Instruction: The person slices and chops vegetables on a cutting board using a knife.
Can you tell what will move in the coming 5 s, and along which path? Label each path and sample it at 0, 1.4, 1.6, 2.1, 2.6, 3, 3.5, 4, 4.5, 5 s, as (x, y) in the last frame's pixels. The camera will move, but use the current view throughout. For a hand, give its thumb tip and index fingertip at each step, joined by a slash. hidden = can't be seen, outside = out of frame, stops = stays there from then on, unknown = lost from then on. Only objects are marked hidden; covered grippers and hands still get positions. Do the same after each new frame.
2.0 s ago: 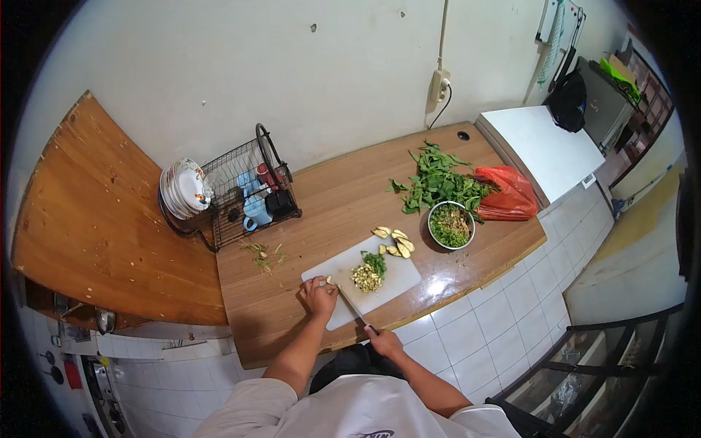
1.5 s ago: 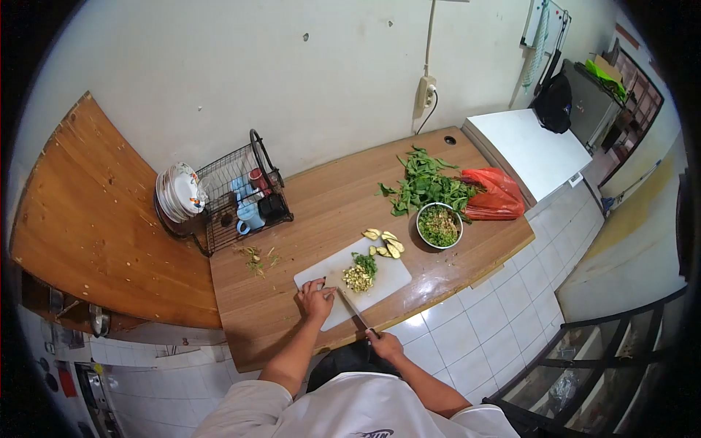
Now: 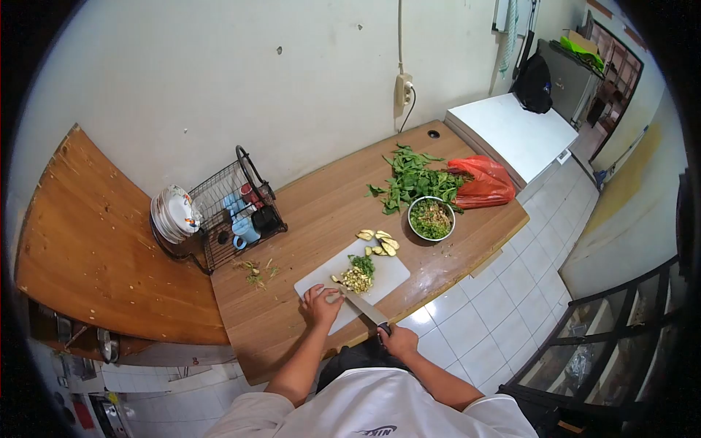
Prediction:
kitchen knife with black handle: (367, 310) (350, 317) (348, 318) (347, 314) (348, 323) (337, 311) (342, 318) (339, 313) (345, 319) (343, 322)
left hand: (341, 299)/(336, 295) (328, 298)/(326, 297) (328, 297)/(326, 297) (326, 299)/(324, 297) (324, 298)/(321, 296) stops
right hand: (379, 330)/(391, 333) (359, 333)/(367, 339) (357, 332)/(366, 340) (352, 328)/(365, 335) (354, 336)/(365, 343) (342, 325)/(356, 334) (347, 334)/(357, 339) (343, 323)/(355, 330) (351, 334)/(361, 339) (348, 333)/(354, 337)

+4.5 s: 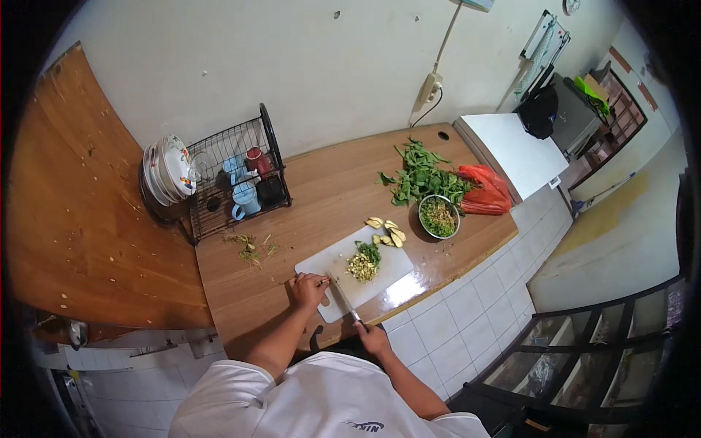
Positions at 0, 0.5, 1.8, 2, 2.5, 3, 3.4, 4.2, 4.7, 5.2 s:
kitchen knife with black handle: (348, 308) (348, 310) (342, 300) (348, 308) (341, 299) (346, 307) (343, 302) (343, 301) (340, 299) (337, 298)
right hand: (356, 324)/(362, 329) (355, 322)/(356, 326) (352, 314)/(358, 320) (358, 322)/(360, 325) (348, 313)/(355, 322) (354, 321)/(360, 328) (350, 314)/(357, 322) (350, 314)/(357, 320) (346, 313)/(354, 319) (343, 311)/(351, 318)

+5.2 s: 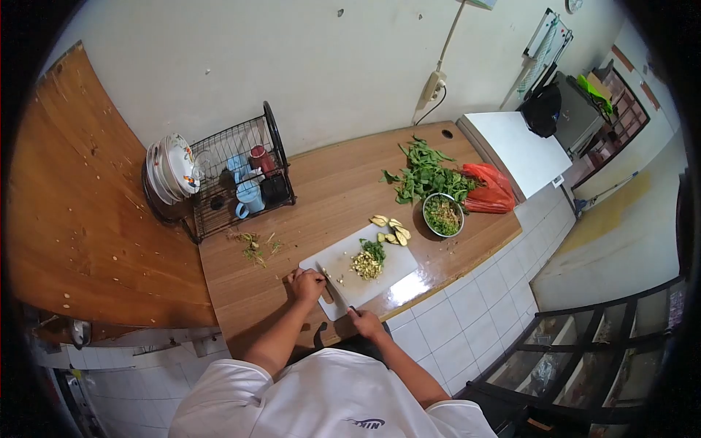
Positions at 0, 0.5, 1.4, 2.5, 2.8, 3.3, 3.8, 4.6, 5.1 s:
kitchen knife with black handle: (342, 297) (350, 308) (346, 308) (357, 308) (357, 313) (352, 315) (346, 295) (358, 287) (400, 306)
small eggplant piece: (326, 278) (329, 280) (331, 281) (341, 284) (342, 283) (342, 280) (344, 279) hidden hidden
left hand: (325, 281)/(323, 280) (326, 282)/(323, 280) (328, 285)/(326, 283) (330, 283)/(327, 282) (347, 289)/(340, 281) (335, 277)/(331, 272) (315, 291)/(311, 288) (328, 288)/(323, 285) (354, 258)/(354, 249)
right hand: (348, 309)/(355, 316) (358, 323)/(363, 329) (357, 320)/(361, 327) (364, 327)/(374, 331) (365, 330)/(375, 332) (360, 334)/(366, 341) (354, 309)/(356, 315) (365, 299)/(361, 309) (401, 322)/(399, 339)

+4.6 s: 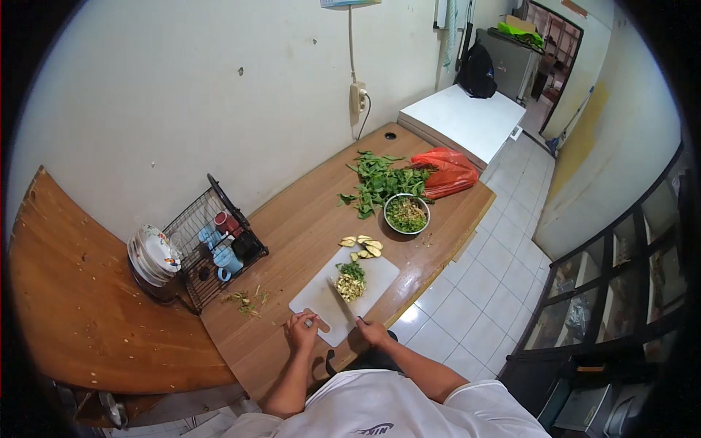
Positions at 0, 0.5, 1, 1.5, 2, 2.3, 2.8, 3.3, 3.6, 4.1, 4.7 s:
kitchen knife with black handle: (347, 309) (391, 313) (407, 289) (401, 276) (359, 310) (355, 323) (341, 314) (352, 330) (348, 327) (344, 323) (353, 333)
small eggplant wedge: (354, 256) (354, 256) (351, 250) (336, 259) (326, 302) stops
left hand: (318, 318)/(313, 317) (334, 284)/(333, 275) (358, 253)/(354, 246) (347, 261)/(339, 254) (330, 305)/(322, 298) (328, 306)/(322, 301) stops
right hand: (356, 318)/(359, 327) (396, 328)/(400, 344) (414, 300)/(419, 316) (410, 283)/(412, 297) (377, 320)/(382, 326) (365, 333)/(373, 336) (348, 322)/(356, 330) (365, 339)/(371, 346) (360, 336)/(365, 337) (354, 333)/(362, 337) (369, 346)/(377, 355)

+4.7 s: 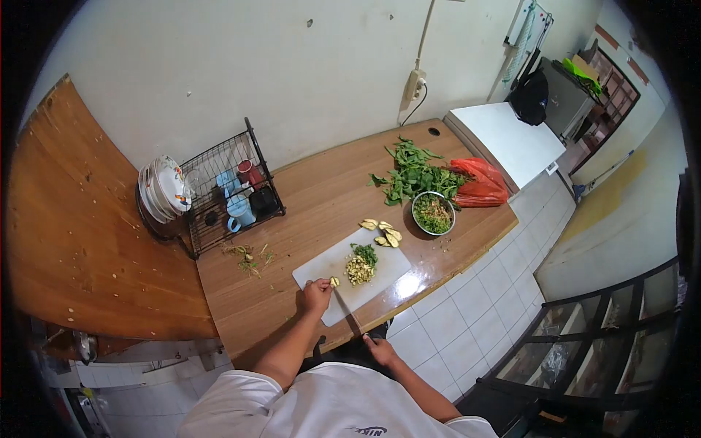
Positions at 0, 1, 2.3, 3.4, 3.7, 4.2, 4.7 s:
kitchen knife with black handle: (350, 318) (365, 324) (351, 310) (349, 311) (346, 304) (350, 310) (346, 304)
right hand: (364, 335)/(368, 345) (377, 345)/(377, 356) (359, 324)/(358, 337) (356, 327)/(357, 337) (353, 319)/(357, 327) (356, 325)/(360, 331) (353, 319)/(358, 323)

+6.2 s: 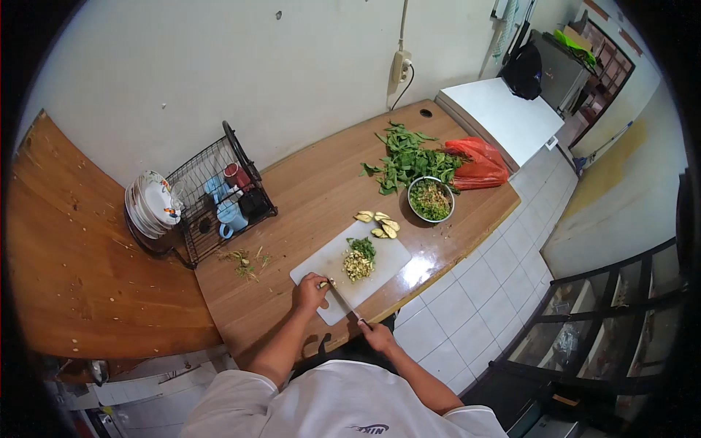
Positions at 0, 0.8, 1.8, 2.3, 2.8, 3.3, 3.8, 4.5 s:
left hand: (328, 286)/(327, 281) (329, 285)/(327, 282) (344, 280)/(341, 276) (327, 279)/(324, 277) (327, 289)/(324, 281) (333, 284)/(331, 279) (330, 287)/(329, 284) (326, 290)/(325, 286)
right hand: (359, 321)/(364, 327) (361, 323)/(365, 329) (366, 322)/(378, 325) (369, 324)/(378, 328) (367, 323)/(372, 328) (368, 326)/(372, 332) (362, 326)/(368, 333) (360, 326)/(364, 331)

